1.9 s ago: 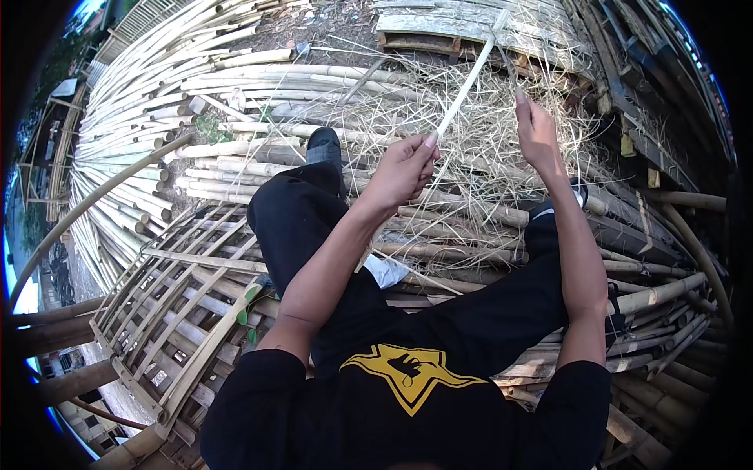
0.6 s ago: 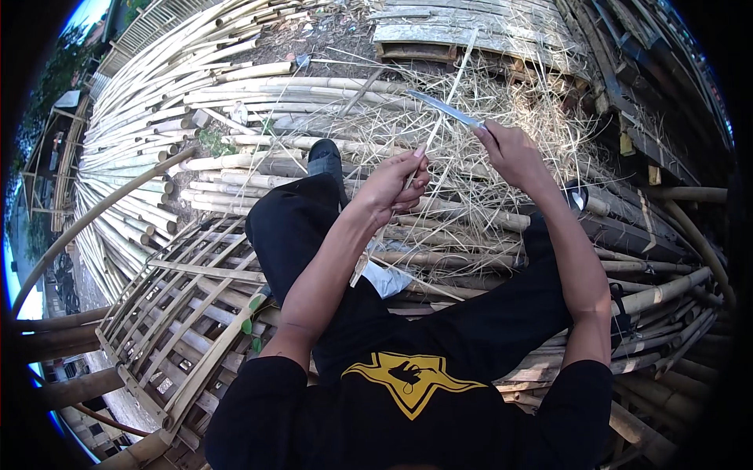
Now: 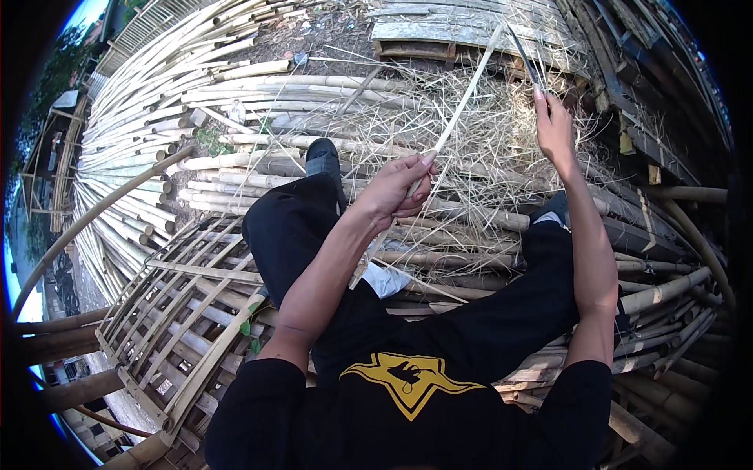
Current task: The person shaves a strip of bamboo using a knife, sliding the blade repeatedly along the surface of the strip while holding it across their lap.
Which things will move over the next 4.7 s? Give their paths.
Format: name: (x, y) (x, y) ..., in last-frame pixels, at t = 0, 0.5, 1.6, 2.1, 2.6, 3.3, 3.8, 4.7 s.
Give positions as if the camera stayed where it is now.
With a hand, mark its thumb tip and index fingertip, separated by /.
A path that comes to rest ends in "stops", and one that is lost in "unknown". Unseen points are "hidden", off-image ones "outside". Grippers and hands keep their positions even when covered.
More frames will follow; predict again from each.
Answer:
thin bamboo strip: (433, 155) (431, 148) (421, 134) (417, 136) (416, 130) (415, 139) (432, 150) (411, 149)
knife with black handle: (533, 74) (451, 135) (440, 140) (437, 134) (443, 124) (492, 94) (530, 78) (562, 87)
left hand: (429, 159)/(432, 176) (430, 154)/(433, 171) (417, 146)/(416, 151) (418, 141)/(419, 145) (419, 137)/(419, 143) (413, 147)/(413, 155) (433, 151)/(428, 161) (411, 152)/(410, 163)
right hand: (537, 93)/(539, 108) (466, 150)/(479, 155) (456, 149)/(472, 158) (450, 142)/(469, 145) (454, 132)/(472, 134) (494, 97)/(494, 127) (535, 92)/(545, 106) (561, 93)/(561, 114)

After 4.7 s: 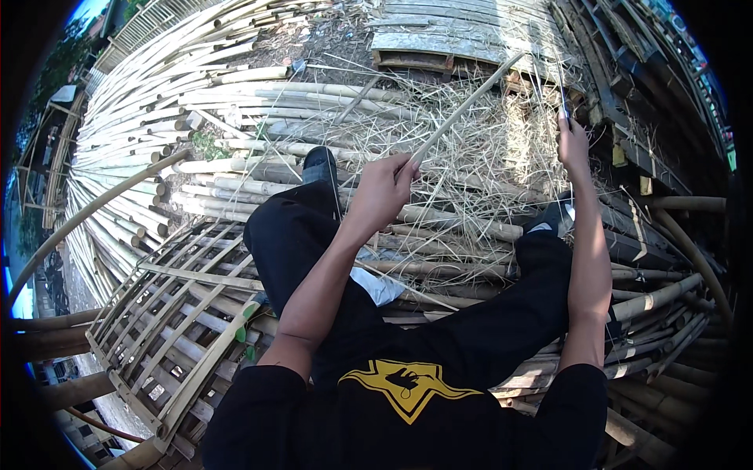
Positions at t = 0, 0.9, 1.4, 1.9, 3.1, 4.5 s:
thin bamboo strip: (416, 160) (469, 179) (491, 167) (476, 158) (426, 139) (477, 132)
knife with black handle: (562, 103) (559, 112) (594, 120) (580, 113) (435, 153) (495, 120)
left hand: (416, 163)/(414, 174) (462, 207)/(448, 201) (468, 202)/(452, 218) (454, 183)/(438, 208) (423, 161)/(427, 170) (421, 161)/(397, 152)
right hand: (561, 110)/(560, 130) (534, 106)/(537, 114) (573, 107)/(569, 113) (567, 107)/(555, 114) (448, 162)/(461, 165) (500, 139)/(509, 136)

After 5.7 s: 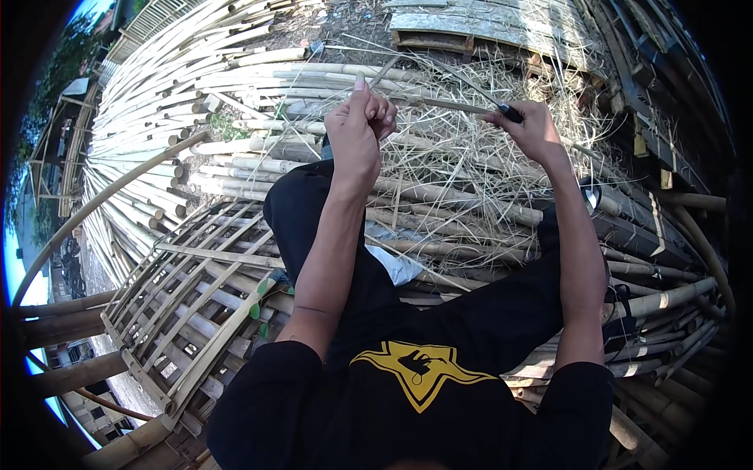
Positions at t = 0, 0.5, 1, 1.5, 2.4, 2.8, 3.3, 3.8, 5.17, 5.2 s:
thin bamboo strip: (471, 109) (469, 113) (458, 160) (490, 137) (460, 145) (447, 131) (438, 143) (458, 152) (441, 165) (440, 165)
knife with black handle: (488, 99) (478, 103) (452, 116) (518, 98) (504, 96) (465, 102) (498, 78) (503, 79) (466, 137) (467, 134)
left hand: (359, 80)/(367, 118) (361, 84)/(385, 115) (361, 84)/(385, 106) (421, 109)/(410, 113) (466, 139)/(475, 156) (452, 128)/(461, 131) (450, 131)/(460, 138) (463, 148)/(471, 158) (460, 138)/(462, 149) (460, 138)/(463, 149)
right hand: (488, 119)/(496, 126) (470, 122)/(486, 135) (450, 149)/(461, 174) (498, 104)/(484, 124) (505, 98)/(490, 116) (482, 119)/(493, 132) (514, 94)/(517, 110) (487, 96)/(492, 117) (482, 146)/(490, 151) (484, 145)/(492, 149)

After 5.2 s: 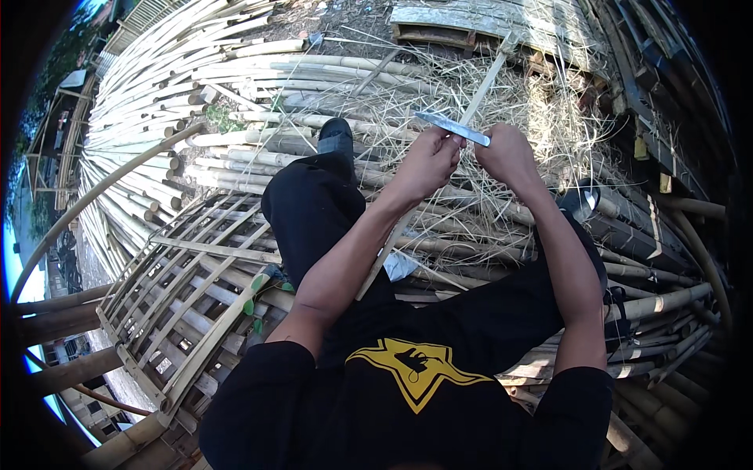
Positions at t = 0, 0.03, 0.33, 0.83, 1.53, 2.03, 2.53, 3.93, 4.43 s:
thin bamboo strip: (440, 162) (439, 162) (441, 164) (440, 159) (443, 160) (444, 162) (434, 172) (435, 178) (441, 175)
knife with black handle: (466, 133) (467, 130) (500, 97) (460, 133) (471, 123) (469, 127) (490, 95) (519, 98) (540, 92)
left hand: (460, 135)/(462, 146) (460, 135)/(463, 146) (459, 136)/(462, 149) (459, 138)/(460, 146) (462, 135)/(464, 147) (463, 136)/(464, 148) (456, 140)/(460, 151) (461, 149)/(460, 164) (464, 147)/(465, 162)
right hand: (482, 143)/(490, 148) (484, 142)/(492, 146) (512, 118)/(520, 127) (476, 146)/(487, 152) (482, 143)/(494, 151) (484, 142)/(493, 148) (494, 120)/(505, 131) (517, 115)/(526, 127) (507, 88)/(527, 94)

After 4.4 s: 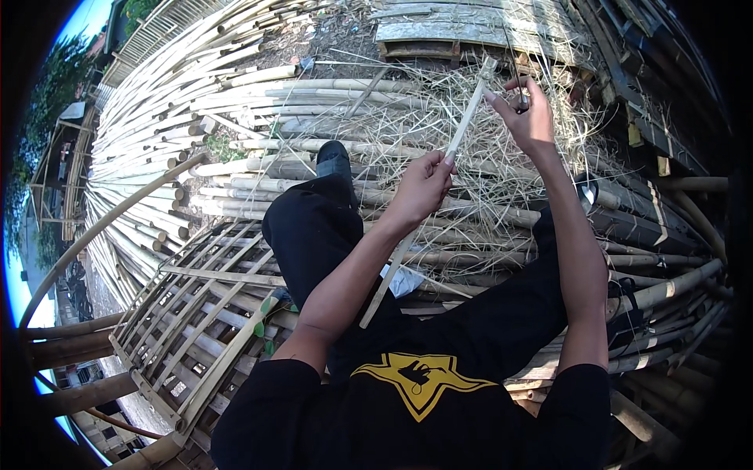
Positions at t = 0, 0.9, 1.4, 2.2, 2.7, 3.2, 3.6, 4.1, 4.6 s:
thin bamboo strip: (433, 188) (443, 185) (446, 186) (425, 188) (447, 189) (470, 136) (467, 122) (453, 117) (458, 112)
knife with black handle: (521, 94) (503, 89) (531, 102) (576, 87) (498, 101) (599, 94) (594, 95) (582, 103) (576, 104)
left hand: (452, 159)/(454, 173) (461, 164)/(463, 180) (462, 158)/(466, 175) (440, 145)/(451, 154) (460, 155)/(471, 146) (427, 138)/(422, 164) (380, 107)/(409, 131) (362, 104)/(391, 120) (383, 113)/(379, 124)
right hand: (488, 94)/(509, 98) (510, 87)/(519, 90) (513, 81)/(508, 88) (555, 83)/(559, 109) (468, 113)/(477, 121) (569, 77)/(570, 80) (572, 81)/(569, 84) (562, 86)/(556, 79) (564, 77)/(558, 80)

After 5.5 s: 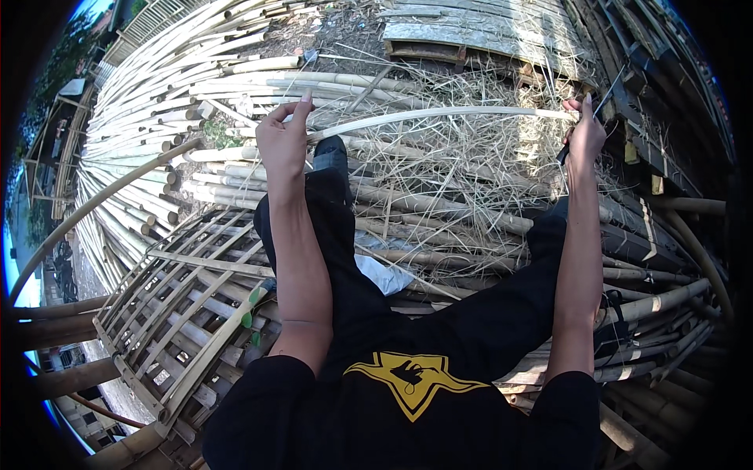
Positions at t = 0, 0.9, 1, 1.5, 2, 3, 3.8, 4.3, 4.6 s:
thin bamboo strip: (435, 112) (427, 122) (429, 119) (448, 131) (463, 136) (438, 117) (431, 120) stops
knife with black handle: (594, 114) (587, 115) (595, 112) (602, 114) (610, 110) (472, 102) (540, 74) (484, 90) (521, 72)
left hand: (311, 98)/(312, 108) (298, 98)/(305, 114) (295, 95)/(303, 113) (350, 103)/(336, 103) (426, 147)/(410, 159) (426, 129)/(435, 134) (417, 140)/(425, 144) (426, 139)/(429, 147) (425, 135)/(430, 147)
right hand: (588, 97)/(569, 102) (573, 104)/(562, 108) (579, 106)/(569, 107) (583, 106)/(581, 104) (599, 95)/(588, 96) (481, 117)/(491, 135) (542, 87)/(541, 108) (490, 101)/(500, 121) (526, 87)/(525, 106)

